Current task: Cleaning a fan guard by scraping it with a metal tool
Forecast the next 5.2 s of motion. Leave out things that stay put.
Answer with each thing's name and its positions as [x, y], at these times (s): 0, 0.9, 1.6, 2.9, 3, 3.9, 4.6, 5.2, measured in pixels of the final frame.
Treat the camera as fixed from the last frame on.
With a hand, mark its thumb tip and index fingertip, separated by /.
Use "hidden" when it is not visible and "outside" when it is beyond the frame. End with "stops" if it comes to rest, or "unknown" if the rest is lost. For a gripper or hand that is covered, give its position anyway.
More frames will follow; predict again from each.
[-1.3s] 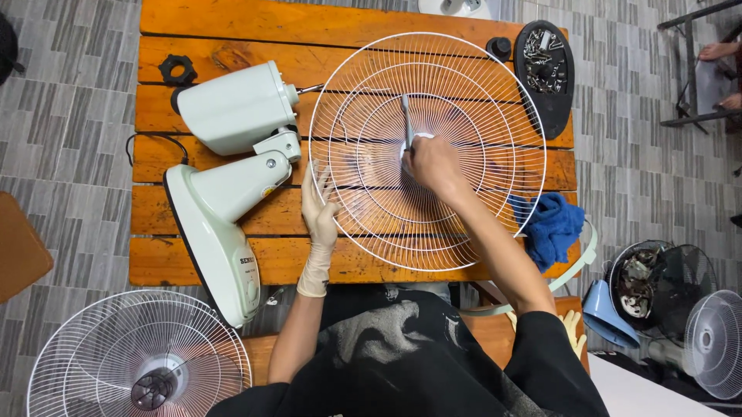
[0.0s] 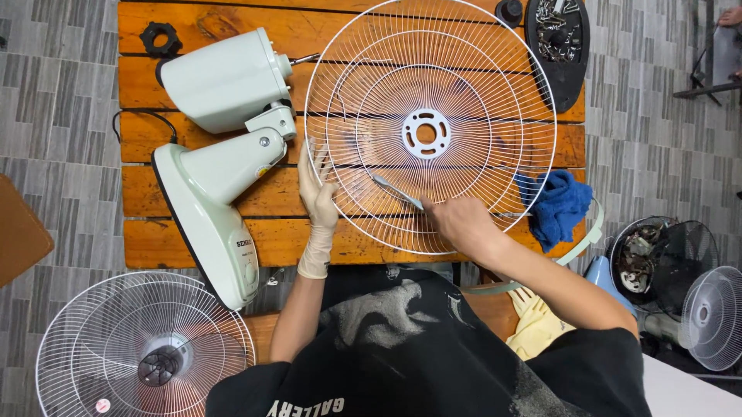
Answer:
slim gray metal scraping tool: [400, 193] [493, 199] [504, 155] [427, 85] [418, 83] [382, 173] [484, 195] [496, 126]
right hand: [442, 215]/[431, 212] [529, 224]/[525, 225] [527, 187]/[527, 195] [428, 127]/[438, 124] [419, 125]/[425, 124] [424, 202]/[411, 186] [522, 218]/[523, 218] [506, 155]/[510, 159]

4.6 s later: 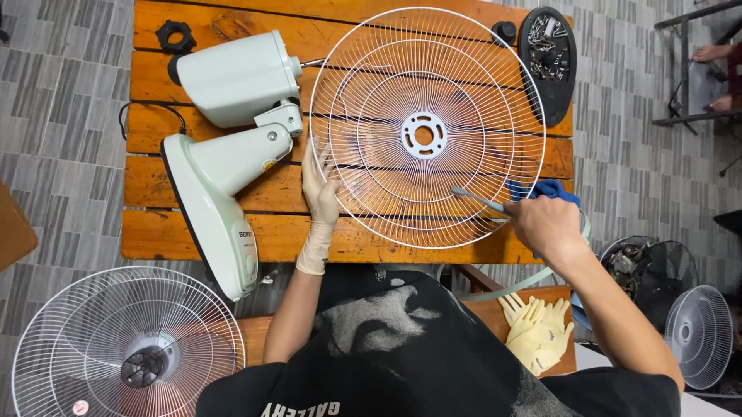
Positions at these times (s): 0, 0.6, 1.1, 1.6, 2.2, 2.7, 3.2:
slim gray metal scraping tool: [479, 199] [491, 135] [397, 95] [412, 200] [504, 186] [458, 98] [374, 131]
right hand: [514, 221]/[515, 222] [500, 162]/[503, 166] [407, 128]/[408, 127] [446, 219]/[446, 217] [528, 202]/[535, 208] [461, 120]/[467, 124] [391, 151]/[393, 145]

